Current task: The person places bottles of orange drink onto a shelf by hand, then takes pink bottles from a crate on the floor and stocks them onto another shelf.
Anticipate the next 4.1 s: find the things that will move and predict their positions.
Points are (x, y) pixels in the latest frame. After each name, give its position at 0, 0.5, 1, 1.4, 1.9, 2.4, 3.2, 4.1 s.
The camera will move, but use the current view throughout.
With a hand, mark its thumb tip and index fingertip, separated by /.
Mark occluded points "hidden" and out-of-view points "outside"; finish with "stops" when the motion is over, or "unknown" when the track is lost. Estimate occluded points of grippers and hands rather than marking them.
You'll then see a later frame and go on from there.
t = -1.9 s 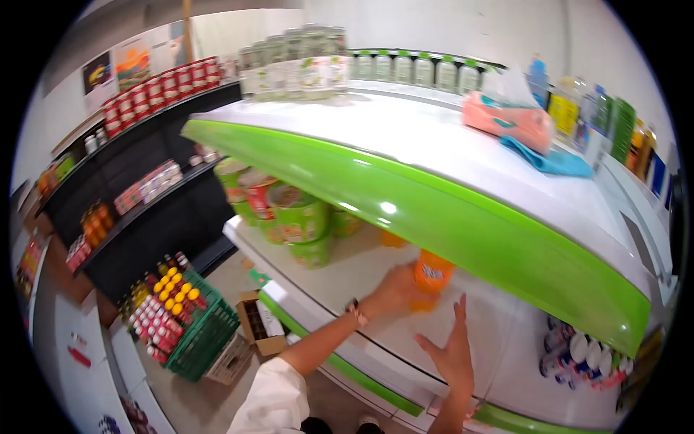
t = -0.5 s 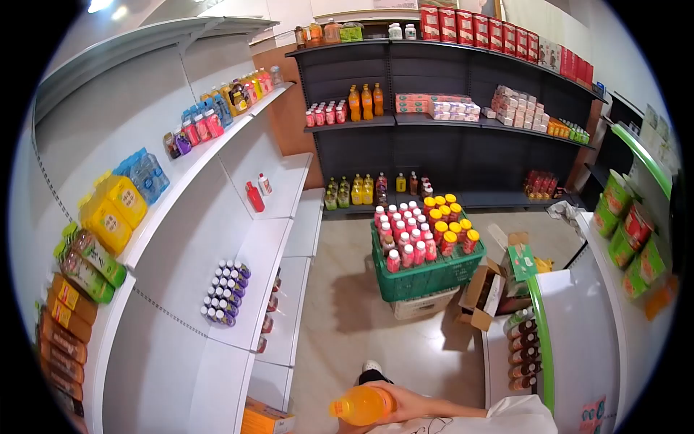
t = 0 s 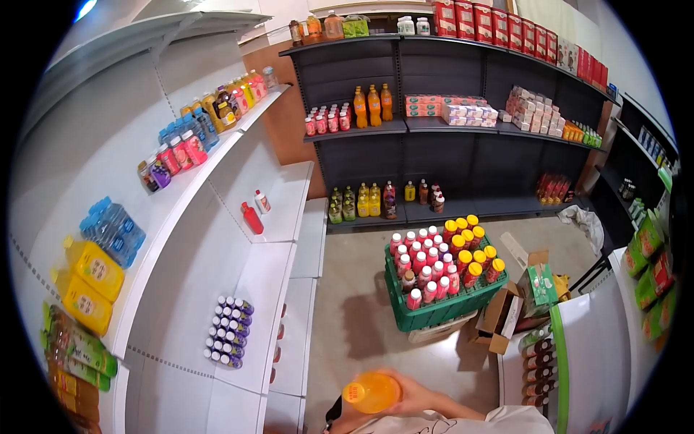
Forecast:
large orange soda bottle: (373, 393) (311, 271) (315, 212) (328, 164) (345, 149) (366, 117) (389, 106) (388, 105)
left hand: (398, 400)/(382, 382) (331, 284)/(323, 273) (323, 224)/(321, 217) (330, 168)/(328, 165) (344, 153)/(345, 150) (363, 120)/(362, 116) (389, 112)/(384, 109) (389, 114)/(384, 112)
right hand: (380, 409)/(374, 373) (318, 291)/(317, 262) (314, 229)/(322, 213) (322, 176)/(330, 166) (337, 158)/(347, 149) (362, 124)/(372, 116) (387, 109)/(392, 103) (389, 114)/(394, 107)

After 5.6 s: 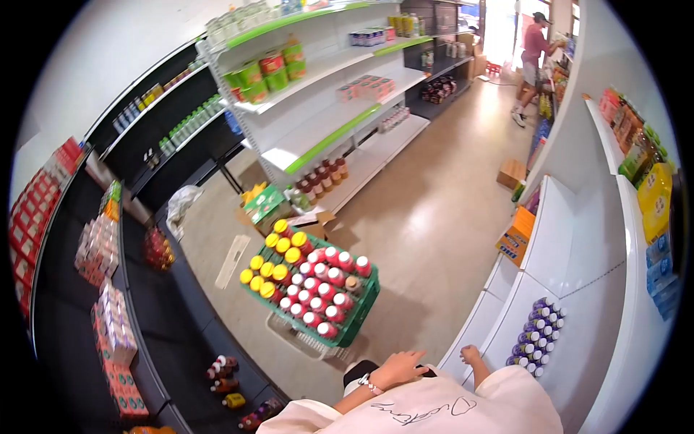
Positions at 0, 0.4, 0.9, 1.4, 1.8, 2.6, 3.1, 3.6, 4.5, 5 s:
large orange soda bottle: (293, 56) (293, 56) (293, 56) (293, 56) (293, 56) (293, 56) (296, 58) (320, 52) (377, 77) (404, 109)
left hand: (426, 370)/(422, 353) (427, 310)/(423, 296) (436, 203)/(431, 195) (422, 150)/(415, 151) (416, 109)/(411, 112) (336, 49)/(326, 50) (304, 52)/(298, 53) (330, 47)/(322, 49) (390, 94)/(379, 97) (408, 114)/(397, 126)
right hand: (461, 349)/(461, 349) (452, 339)/(451, 340) (462, 243)/(461, 243) (460, 203)/(461, 208) (422, 140)/(421, 142) (343, 57)/(338, 56) (325, 54)/(319, 53) (332, 54)/(326, 47) (393, 76)/(380, 80) (410, 100)/(399, 111)

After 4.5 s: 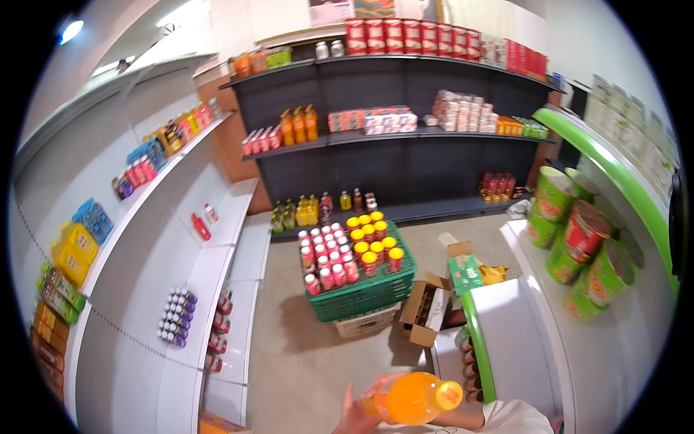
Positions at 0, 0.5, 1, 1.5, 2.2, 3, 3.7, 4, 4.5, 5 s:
large orange soda bottle: (412, 398) (295, 344) (256, 235) (254, 210) (227, 184) (260, 152) (296, 123) (312, 122) (320, 116) (319, 113)
left hand: (357, 385)/(384, 379) (281, 327)/(302, 324) (256, 240)/(271, 243) (256, 219)/(268, 225) (231, 195)/(240, 199) (255, 163)/(262, 160) (288, 134)/(293, 135) (298, 126)/(305, 129) (313, 117)/(318, 120) (311, 100)/(314, 98)
right hand: (375, 420)/(379, 378) (294, 360)/(291, 318) (249, 249)/(253, 220) (244, 218)/(259, 201) (217, 188)/(232, 172) (248, 155)/(263, 150) (292, 131)/(301, 125) (308, 130)/(318, 124) (317, 123)/(324, 118) (318, 121)/(323, 113)

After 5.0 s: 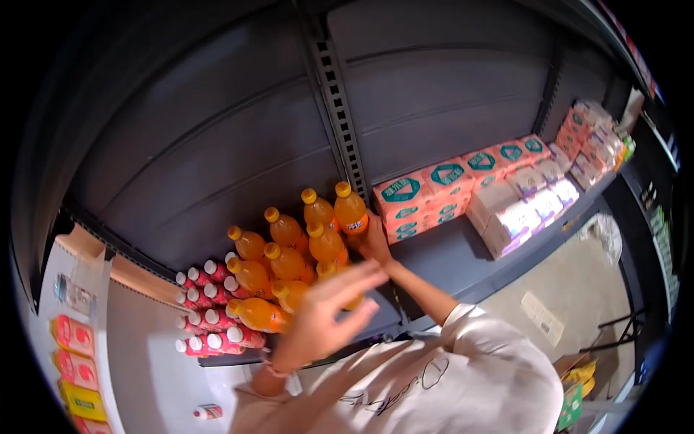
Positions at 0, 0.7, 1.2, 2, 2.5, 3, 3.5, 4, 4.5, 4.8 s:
left hand: (372, 306)/(381, 278) (311, 210)/(308, 197) (326, 239)/(321, 224) (313, 246)/(304, 222) (294, 304)/(288, 286) (282, 322)/(266, 287) outside outside outside unknown
right hand: (353, 238)/(364, 209) (348, 235)/(362, 214) (349, 266)/(349, 254) (349, 312)/(351, 283) (341, 315)/(349, 287) (347, 327)/(369, 303) outside outside outside outside

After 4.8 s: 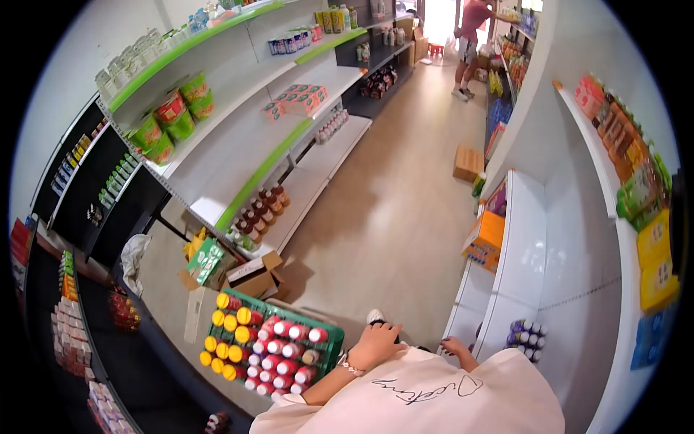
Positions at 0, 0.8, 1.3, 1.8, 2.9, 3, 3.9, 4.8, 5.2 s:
left hand: (404, 348)/(398, 326) (384, 227)/(376, 224) (368, 160)/(360, 158) (308, 133)/(301, 132) (328, 134)/(324, 143) (332, 140)/(328, 149) (343, 254)/(340, 265) (314, 331)/(304, 336) (318, 321)/(306, 319)
right hand: (439, 343)/(439, 344) (378, 177)/(375, 175) (349, 70)/(348, 67) (312, 57)/(291, 73) (330, 49)/(333, 53) (338, 56)/(340, 62) (345, 248)/(339, 258) (317, 332)/(312, 337) (334, 326)/(315, 325)

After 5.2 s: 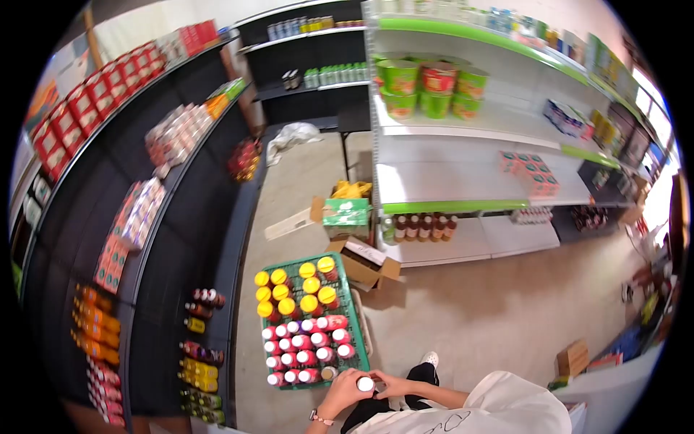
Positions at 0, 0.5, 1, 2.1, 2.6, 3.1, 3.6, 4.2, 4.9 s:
small pink bottle with white cap: (367, 385) (488, 336) (536, 314) (532, 124) (485, 95) (477, 91) stops
left hand: (373, 392)/(367, 378) (502, 330)/(503, 309) (545, 302)/(541, 297) (539, 134)/(535, 118) (503, 107)/(488, 94) (493, 102)/(482, 92) (509, 94)/(500, 83) (544, 111)/(520, 83) (533, 246)/(518, 270)
right hand: (374, 398)/(365, 379) (479, 352)/(482, 329) (535, 323)/(533, 307) (534, 128)/(532, 120) (487, 100)/(487, 95) (479, 95)/(482, 88) (492, 87)/(495, 82) (538, 119)/(537, 119) (533, 254)/(529, 256)

